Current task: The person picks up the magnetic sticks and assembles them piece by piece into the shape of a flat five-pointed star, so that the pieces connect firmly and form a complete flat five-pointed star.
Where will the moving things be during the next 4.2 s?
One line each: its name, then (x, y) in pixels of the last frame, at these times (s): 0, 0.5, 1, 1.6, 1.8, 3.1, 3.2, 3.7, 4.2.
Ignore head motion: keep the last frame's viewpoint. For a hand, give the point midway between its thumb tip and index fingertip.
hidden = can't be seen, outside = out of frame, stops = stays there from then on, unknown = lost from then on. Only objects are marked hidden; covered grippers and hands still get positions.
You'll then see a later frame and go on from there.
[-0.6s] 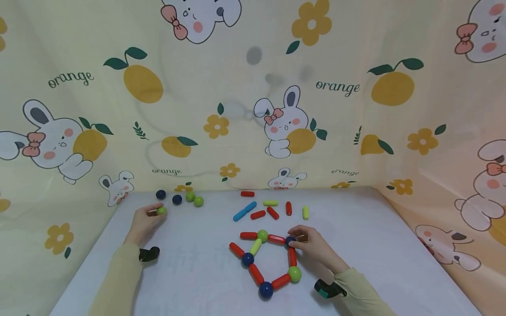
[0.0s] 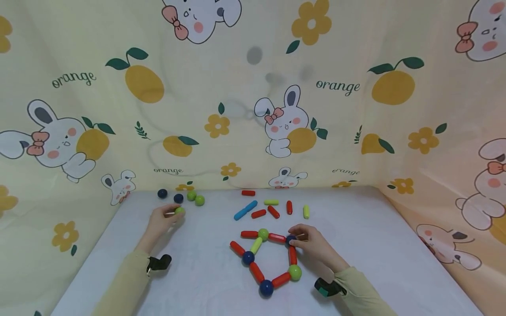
green magnetic ball: (179, 212) (215, 229) (227, 237) (227, 239) (227, 239) (233, 235) stops
left hand: (187, 209) (221, 225) (233, 234) (234, 235) (234, 235) (236, 229) (236, 228) (239, 228) (237, 232)
right hand: (293, 236) (293, 236) (293, 236) (293, 234) (290, 227) (255, 230) (255, 230) (255, 230) (261, 228)

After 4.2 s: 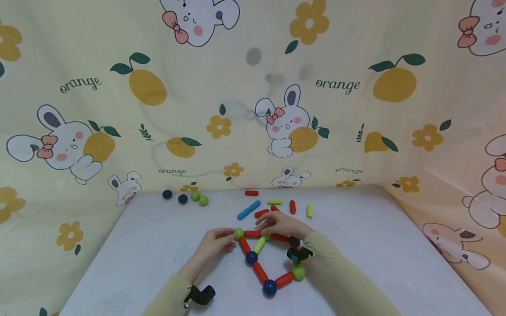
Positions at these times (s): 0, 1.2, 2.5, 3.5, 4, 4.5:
magnetic stick and ball frame: (270, 259) (264, 263) (244, 261) (235, 266) stops
green magnetic ball: (239, 234) (238, 231) (234, 224) stops
red magnetic stick: (275, 209) (275, 209) (276, 210) (265, 234) (262, 242) (263, 242)
left hand: (240, 232) (242, 244) (234, 242) (229, 244) stops
right hand: (263, 227) (267, 232) (278, 210) (268, 235) (265, 241) (295, 212)

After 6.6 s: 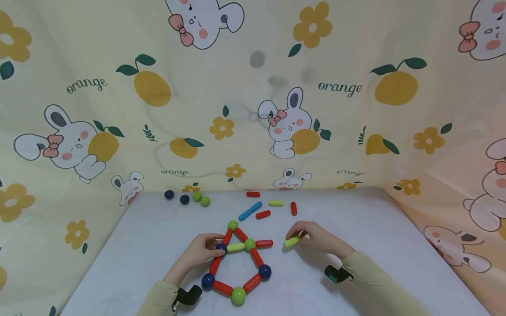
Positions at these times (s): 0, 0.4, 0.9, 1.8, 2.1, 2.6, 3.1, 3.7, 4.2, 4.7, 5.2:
magnetic stick and ball frame: (236, 267) (237, 267) (237, 267) (237, 266) (245, 267) (267, 262) (277, 263) (282, 264) stops
green magnetic ball: (232, 226) (232, 226) (232, 226) (233, 225) (225, 230) (228, 264) (239, 282) (256, 299) stops
red magnetic stick: (264, 243) (264, 243) (264, 243) (264, 243) (262, 240) (253, 233) (252, 241) (250, 253) stops
lime green magnetic stick: (292, 241) (276, 258) (275, 259) (275, 260) (276, 250) (269, 227) (266, 230) (257, 236) stops
left hand: (230, 244) (230, 244) (230, 242) (238, 219) (232, 224) (232, 257) (244, 265) (245, 251) (209, 199) (212, 199) (215, 202)
right hand: (295, 240) (279, 257) (279, 252) (274, 276) (282, 265) (294, 238) (306, 249) (302, 239) stops

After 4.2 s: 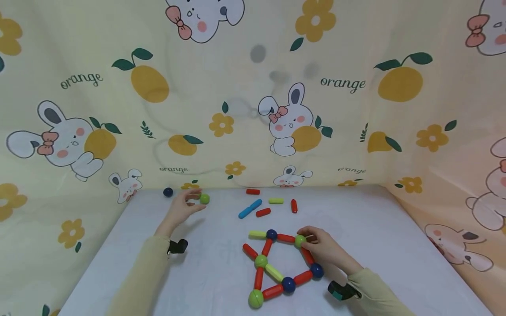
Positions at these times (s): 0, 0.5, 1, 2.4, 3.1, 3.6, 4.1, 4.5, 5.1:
green magnetic ball: (204, 199) (204, 199) (208, 201) (231, 228) (245, 233) (244, 234) (244, 237) stops
left hand: (209, 197) (211, 197) (214, 200) (238, 225) (251, 230) (249, 233) (249, 237) stops
right hand: (303, 238) (302, 238) (302, 238) (302, 238) (303, 239) (285, 222) (263, 229) stops

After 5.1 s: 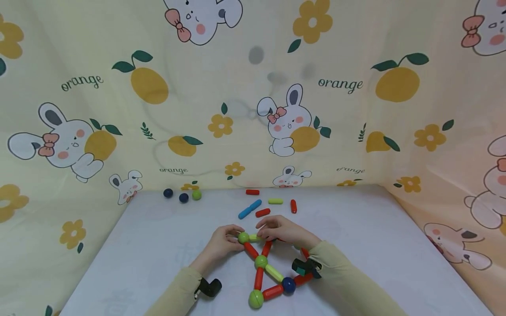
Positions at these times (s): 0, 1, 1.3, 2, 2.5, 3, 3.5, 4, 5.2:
magnetic stick and ball frame: (281, 262) (281, 263) (281, 263) (278, 263) (277, 263) (252, 267) (243, 260) stops
green magnetic ball: (256, 299) (256, 299) (256, 299) (252, 296) (251, 297) (212, 279) (204, 256) stops
green magnetic ball: (244, 238) (244, 238) (244, 238) (244, 237) (244, 237) (240, 229) (244, 221) stops
red magnetic stick: (251, 251) (252, 250) (252, 250) (252, 248) (251, 249) (239, 241) (238, 233) stops
red magnetic stick: (263, 212) (263, 212) (263, 212) (263, 212) (263, 212) (263, 212) (263, 212) (263, 212) (276, 234)
left hand: (249, 238) (250, 234) (250, 235) (247, 251) (262, 278) (236, 261) (225, 246) stops
right hand: (263, 230) (290, 220) (305, 228) (303, 236) (303, 238) (287, 259) (282, 221) (270, 210) (281, 234)

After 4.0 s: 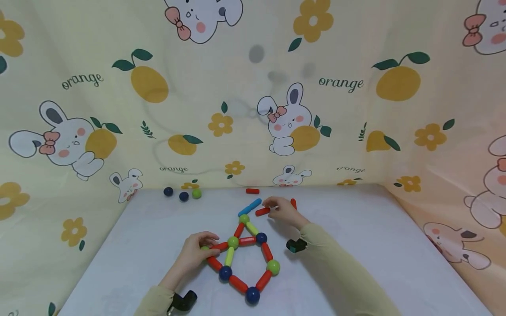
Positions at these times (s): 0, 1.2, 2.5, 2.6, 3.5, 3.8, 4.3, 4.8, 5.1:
green magnetic ball: (205, 252) (205, 252) (204, 252) (204, 253) (205, 252) (204, 252) (204, 252) (207, 259) (208, 263)
red magnetic stick: (263, 211) (276, 233) (275, 237) stops
red magnetic stick: (293, 203) (293, 203) (292, 204) (291, 205) (294, 237) (287, 253) (284, 257) stops
left hand: (224, 243) (225, 244) (224, 244) (224, 244) (225, 244) (225, 244) (225, 244) (226, 241) (233, 233)
right hand: (270, 209) (281, 233) (297, 204) (297, 205) (299, 236) (290, 252) (287, 254) (290, 261) (282, 280)

